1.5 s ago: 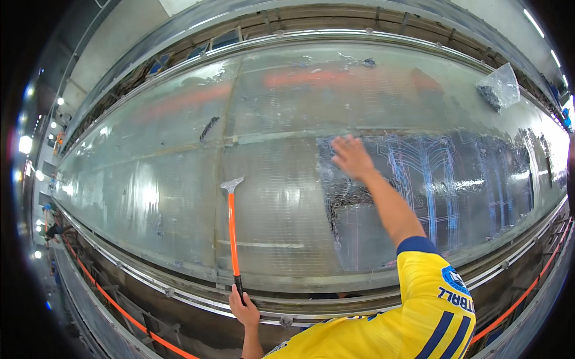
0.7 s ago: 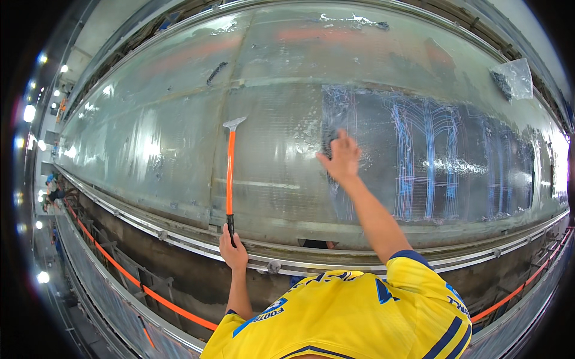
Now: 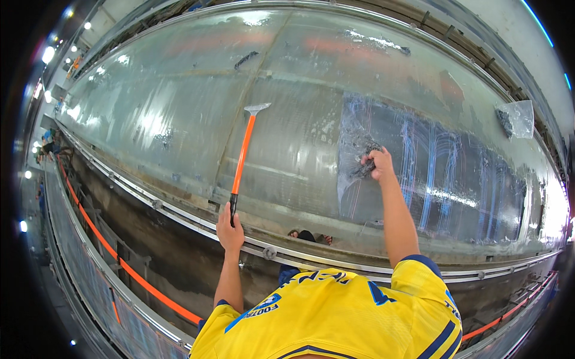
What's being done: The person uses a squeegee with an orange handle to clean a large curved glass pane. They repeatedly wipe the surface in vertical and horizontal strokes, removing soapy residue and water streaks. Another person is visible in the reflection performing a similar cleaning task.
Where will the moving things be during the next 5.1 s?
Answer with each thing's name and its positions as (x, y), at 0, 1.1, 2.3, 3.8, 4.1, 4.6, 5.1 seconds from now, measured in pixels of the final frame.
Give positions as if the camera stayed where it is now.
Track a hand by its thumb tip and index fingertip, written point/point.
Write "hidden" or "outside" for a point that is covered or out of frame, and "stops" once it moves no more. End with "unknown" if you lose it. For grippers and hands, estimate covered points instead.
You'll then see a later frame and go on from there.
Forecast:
orange-handled scraper squeegee: (242, 162) (265, 267) (291, 72) (297, 112) (308, 74) (278, 257) (305, 195)
left hand: (236, 215)/(228, 202) (232, 309)/(231, 293) (274, 26)/(265, 45) (243, 73)/(260, 56) (295, 24)/(293, 39) (235, 292)/(237, 295) (270, 208)/(264, 209)
right hand: (370, 154)/(372, 145) (285, 234)/(301, 235) (313, 78)/(320, 89) (317, 119)/(325, 127) (325, 85)/(329, 90) (302, 221)/(314, 225) (319, 175)/(330, 183)

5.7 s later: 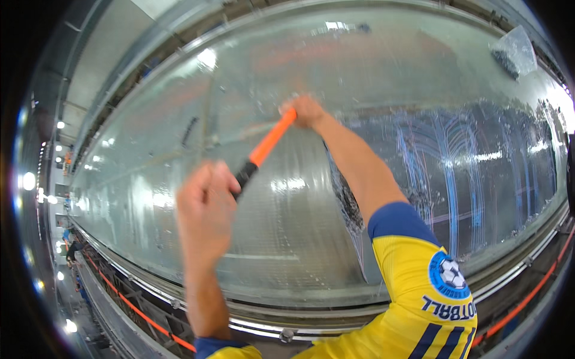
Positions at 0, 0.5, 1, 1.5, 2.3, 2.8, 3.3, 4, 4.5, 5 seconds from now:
orange-handled scraper squeegee: (268, 145) outside (303, 343) (237, 172) outside (301, 326) (240, 162) outside (294, 297) (262, 130)
left hand: (220, 169)/(226, 193) outside outside (145, 223)/(132, 189) outside outside (136, 200)/(138, 188) outside (196, 358)/outside (173, 106)/(182, 135)
right hand: (284, 112)/(280, 111) (312, 306)/(323, 304) (319, 279)/(336, 280) (279, 136)/(289, 139) (335, 307)/(348, 307) (326, 263)/(342, 267) (282, 117)/(293, 121) (334, 304)/(348, 304) (325, 232)/(340, 240) (298, 116)/(300, 117)

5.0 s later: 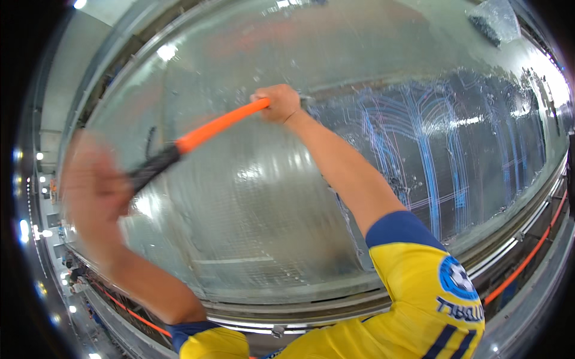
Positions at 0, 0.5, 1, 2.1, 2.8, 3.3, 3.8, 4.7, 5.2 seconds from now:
orange-handled scraper squeegee: (208, 131) (276, 333) (298, 338) (260, 308) (310, 338) (246, 199) (251, 198) (378, 332) (392, 336)
left hand: (97, 145)/(114, 170) outside outside outside outside (88, 250)/(118, 258) (247, 269)/(257, 274) (371, 295)/(356, 292) (393, 296)/(379, 291)
right hand: (256, 102)/(258, 103) (300, 268)/(304, 268) (320, 264)/(333, 268) (280, 255)/(287, 253) (329, 265)/(345, 271) (289, 147)/(303, 157) (276, 158)/(269, 148) outside outside

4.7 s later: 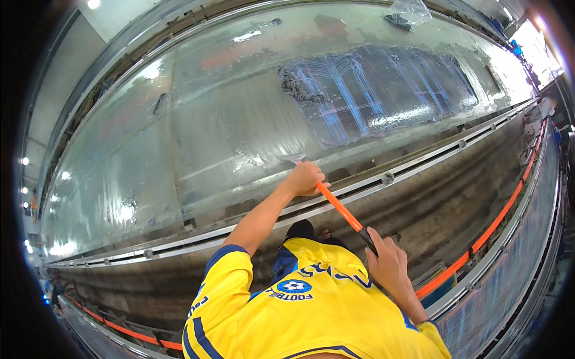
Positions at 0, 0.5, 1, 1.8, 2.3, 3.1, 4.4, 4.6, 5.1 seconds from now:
orange-handled scraper squeegee: (343, 211) (360, 217) (427, 191) (501, 142) (503, 126) (490, 88) (488, 89) (491, 93) (491, 106)
left hand: (327, 186)/(314, 185) (350, 192)/(335, 189) (409, 168)/(399, 164) (489, 130)/(483, 128) (488, 118)/(483, 118) (474, 85)/(471, 86) (458, 85)/(451, 79) (479, 103)/(475, 95) (472, 92)/(472, 83)
right hand: (370, 253)/(372, 230) (384, 262)/(392, 248) (459, 222)/(459, 215) (519, 157)/(518, 156) (521, 135)/(517, 132) (508, 91)/(504, 88) (504, 104)/(501, 102) (507, 110)/(504, 107) (511, 117)/(506, 114)

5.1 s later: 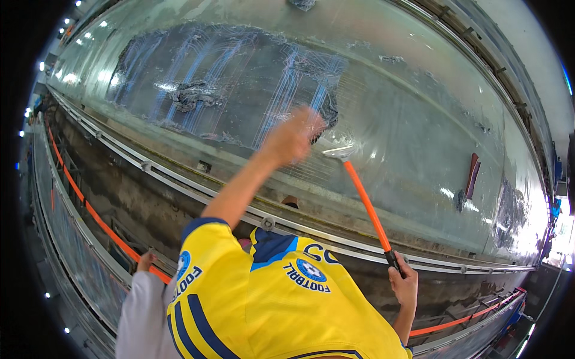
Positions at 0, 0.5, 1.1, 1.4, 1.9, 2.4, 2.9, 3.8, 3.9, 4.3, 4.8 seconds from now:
orange-handled scraper squeegee: (369, 208) (331, 246) (374, 180) (396, 128) (402, 85) (344, 238) (353, 203) (399, 120) (393, 155) (317, 253) (352, 185)
left hand: (304, 138)/(320, 121) (322, 207)/(308, 202) (354, 149)/(339, 147) (369, 106)/(355, 105) (377, 70)/(372, 68) (326, 202)/(312, 202) (336, 170)/(322, 170) (374, 97)/(370, 96) (374, 127)/(366, 125) (307, 213)/(294, 210) (333, 153)/(325, 152)
right hand: (390, 270)/(395, 255) (350, 305)/(358, 286) (409, 230)/(415, 211) (436, 162)/(439, 155) (430, 104)/(428, 99) (377, 296)/(382, 277) (389, 261)/(395, 242) (429, 155)/(428, 144) (422, 205)/(422, 188) (342, 318)/(348, 294) (387, 241)/(393, 223)

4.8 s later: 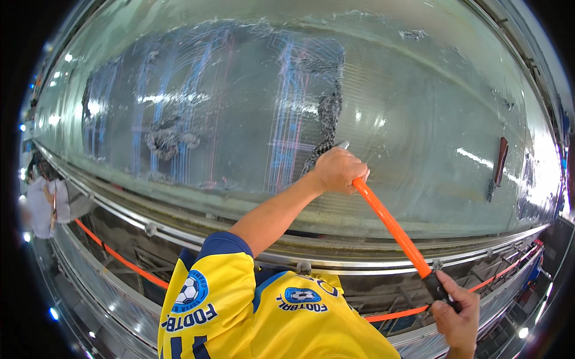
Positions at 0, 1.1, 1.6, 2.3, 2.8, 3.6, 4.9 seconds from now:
orange-handled scraper squeegee: (396, 231) (378, 259) (366, 254) (404, 63) (374, 248) (400, 165) (327, 262)
left hand: (364, 176)/(355, 178) (357, 209)/(342, 208) (343, 197)/(327, 198) (361, 38)/(349, 39) (353, 198)/(340, 197) (360, 115)/(342, 118) (315, 198)/(299, 198)
right hand: (435, 305)/(440, 275) (404, 325)/(409, 298) (398, 328)/(403, 298) (464, 107)/(451, 86) (402, 319)/(404, 292) (462, 242)/(461, 206) (350, 342)/(359, 308)

